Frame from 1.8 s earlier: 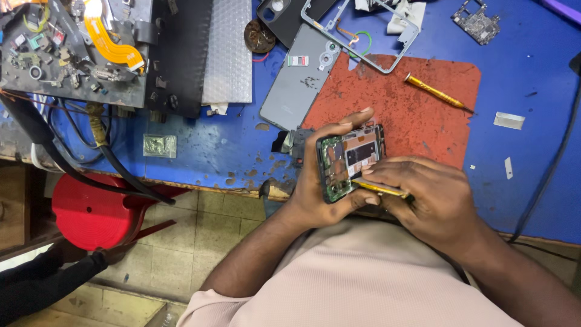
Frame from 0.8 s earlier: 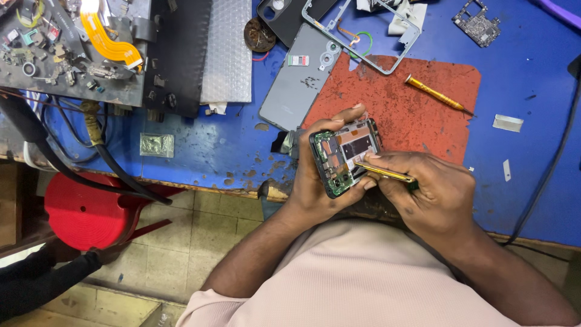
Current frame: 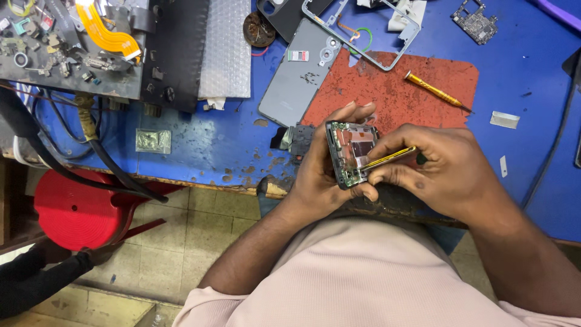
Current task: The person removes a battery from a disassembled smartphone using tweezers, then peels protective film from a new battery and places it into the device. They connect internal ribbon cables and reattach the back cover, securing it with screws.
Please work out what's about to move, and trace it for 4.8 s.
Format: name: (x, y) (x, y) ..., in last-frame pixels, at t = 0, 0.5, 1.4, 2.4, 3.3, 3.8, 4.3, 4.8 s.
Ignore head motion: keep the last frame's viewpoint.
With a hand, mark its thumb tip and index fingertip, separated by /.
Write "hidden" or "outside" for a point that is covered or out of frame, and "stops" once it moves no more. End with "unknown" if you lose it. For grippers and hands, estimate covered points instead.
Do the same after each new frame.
opened smartphone: (352, 153) (352, 165) (351, 165) (354, 167) (357, 172) stops
yellow-edged phone battery: (389, 159) (388, 170) (397, 149) (410, 134) (430, 132) (436, 123) (432, 121) (428, 122)
left hand: (377, 199)/(349, 112) (379, 202)/(356, 134) (379, 193)/(349, 139) (379, 194)/(353, 138) (382, 198)/(352, 144) (387, 199)/(359, 143) (385, 204)/(371, 143) (380, 202)/(359, 137)
right hand: (379, 172)/(378, 154) (369, 195)/(376, 170) (373, 166)/(385, 149) (381, 150)/(397, 135) (401, 139)/(415, 131) (404, 138)/(422, 124) (400, 144)/(417, 127) (395, 144)/(414, 126)

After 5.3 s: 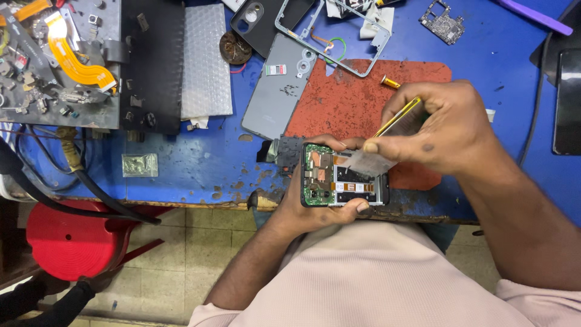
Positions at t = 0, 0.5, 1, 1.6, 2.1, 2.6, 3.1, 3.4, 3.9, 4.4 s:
opened smartphone: (344, 176) (322, 174) (330, 127) (347, 123) (344, 133) stops
yellow-edged phone battery: (399, 122) (536, 83) (504, 86) (458, 119) (416, 154) (417, 183) (399, 189) (401, 192) (398, 191) (404, 216)
left hand: (363, 207)/(340, 147) (348, 198)/(321, 147) (332, 118)/(340, 104) (373, 140)/(358, 101) (379, 167)/(392, 152) (389, 206)/(409, 196) (389, 212)/(392, 202) (389, 193)/(390, 186) (381, 185)/(388, 178) (386, 204)/(381, 202)
right hand: (372, 145)/(389, 128) (519, 72)/(525, 75) (528, 77)/(531, 61) (476, 133)/(493, 116) (447, 174)/(436, 145) (444, 215)/(445, 206) (421, 201)/(431, 191) (418, 184)/(425, 179) (404, 171)/(414, 168) (416, 194)/(421, 188)

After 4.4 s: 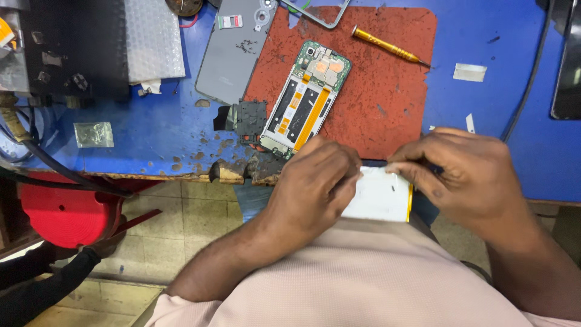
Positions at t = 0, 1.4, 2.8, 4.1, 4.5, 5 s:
yellow-edged phone battery: (376, 193) (359, 238) (375, 135) (364, 122) (358, 123) (347, 110)
left hand: (355, 180)/(348, 177) (340, 238)/(342, 234) (363, 163)/(342, 89) (344, 133)/(347, 96) (337, 129)/(337, 95) (324, 123)/(310, 95)
right hand: (394, 168)/(399, 160) (372, 249)/(370, 240) (383, 143)/(399, 107) (372, 155)/(383, 150) (370, 184)/(369, 187) (401, 160)/(424, 150)

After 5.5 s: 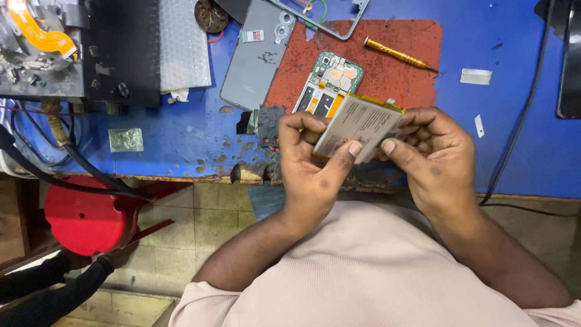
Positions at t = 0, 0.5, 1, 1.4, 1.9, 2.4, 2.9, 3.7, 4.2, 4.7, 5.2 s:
yellow-edged phone battery: (360, 128) (352, 150) (341, 143) (339, 145) (329, 149) (342, 169) (339, 173) (339, 172) (337, 172) (337, 172) (340, 178)
left hand: (353, 145)/(321, 124) (367, 158)/(355, 139) (358, 148)/(350, 124) (350, 146)/(339, 122) (329, 150)/(313, 126) (340, 176)/(345, 176) (343, 193)/(351, 207) (346, 194)/(354, 208) (347, 190)/(352, 207) (347, 192)/(352, 204) (348, 194)/(350, 209)
right hand: (389, 141)/(397, 122) (396, 136)/(405, 130) (373, 158)/(380, 154) (373, 155)/(390, 140) (410, 121)/(414, 125) (401, 133)/(404, 129) (397, 163)/(399, 154) (380, 169)/(387, 151) (390, 163)/(408, 137) (385, 171)/(383, 165) (377, 174)/(379, 171)

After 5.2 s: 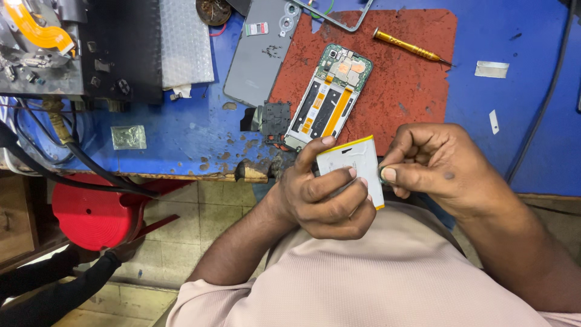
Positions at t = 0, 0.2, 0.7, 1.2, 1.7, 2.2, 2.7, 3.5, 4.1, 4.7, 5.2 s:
yellow-edged phone battery: (350, 175) (351, 176) (338, 175) (345, 155) (342, 156) (339, 152) (340, 151) (344, 167) (335, 155) (329, 154) (389, 109)
left hand: (359, 193)/(360, 208) (359, 192)/(360, 209) (358, 195)/(344, 197) (349, 154)/(336, 130) (338, 137)/(338, 134) (359, 136)/(341, 131) (355, 142)/(341, 124) (359, 158)/(344, 138) (351, 150)/(336, 126) (345, 156)/(326, 117) (327, 134)/(327, 120)
right hand: (389, 172)/(391, 168) (387, 173)/(391, 169) (387, 161)/(387, 151) (385, 134)/(376, 137) (374, 146)/(371, 148) (366, 150)/(370, 145) (361, 160)/(367, 145) (373, 151)/(368, 134) (366, 172)/(359, 134) (364, 174)/(366, 116) (397, 123)/(391, 98)

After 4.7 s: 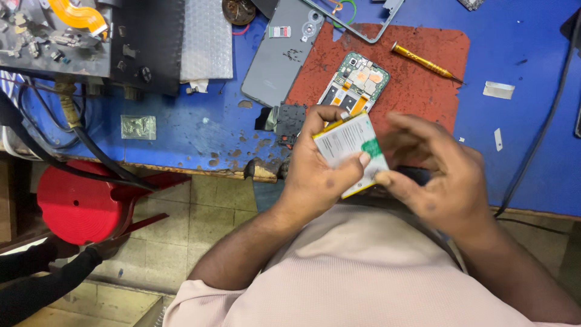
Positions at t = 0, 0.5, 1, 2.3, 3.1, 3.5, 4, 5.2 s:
opened smartphone: (349, 95) (349, 95) (349, 95) (359, 97) (393, 129) (391, 132) (395, 135) (386, 139)
yellow-edged phone battery: (351, 153) (416, 114) (392, 127) (446, 65) (462, 60) stops
left hand: (362, 158)/(346, 119) (350, 135)/(349, 122) (366, 130)/(354, 132) (369, 126)/(345, 58) (353, 122)/(395, 119) (364, 138)/(398, 112) (376, 143)/(403, 108) (360, 128)/(399, 110)
right hand: (378, 177)/(384, 121) (418, 129)/(411, 106) (402, 142)/(400, 126) (461, 85)/(457, 42) (412, 128)/(417, 117) (397, 122)/(401, 111) (412, 119)/(411, 117) (393, 131)/(407, 126)

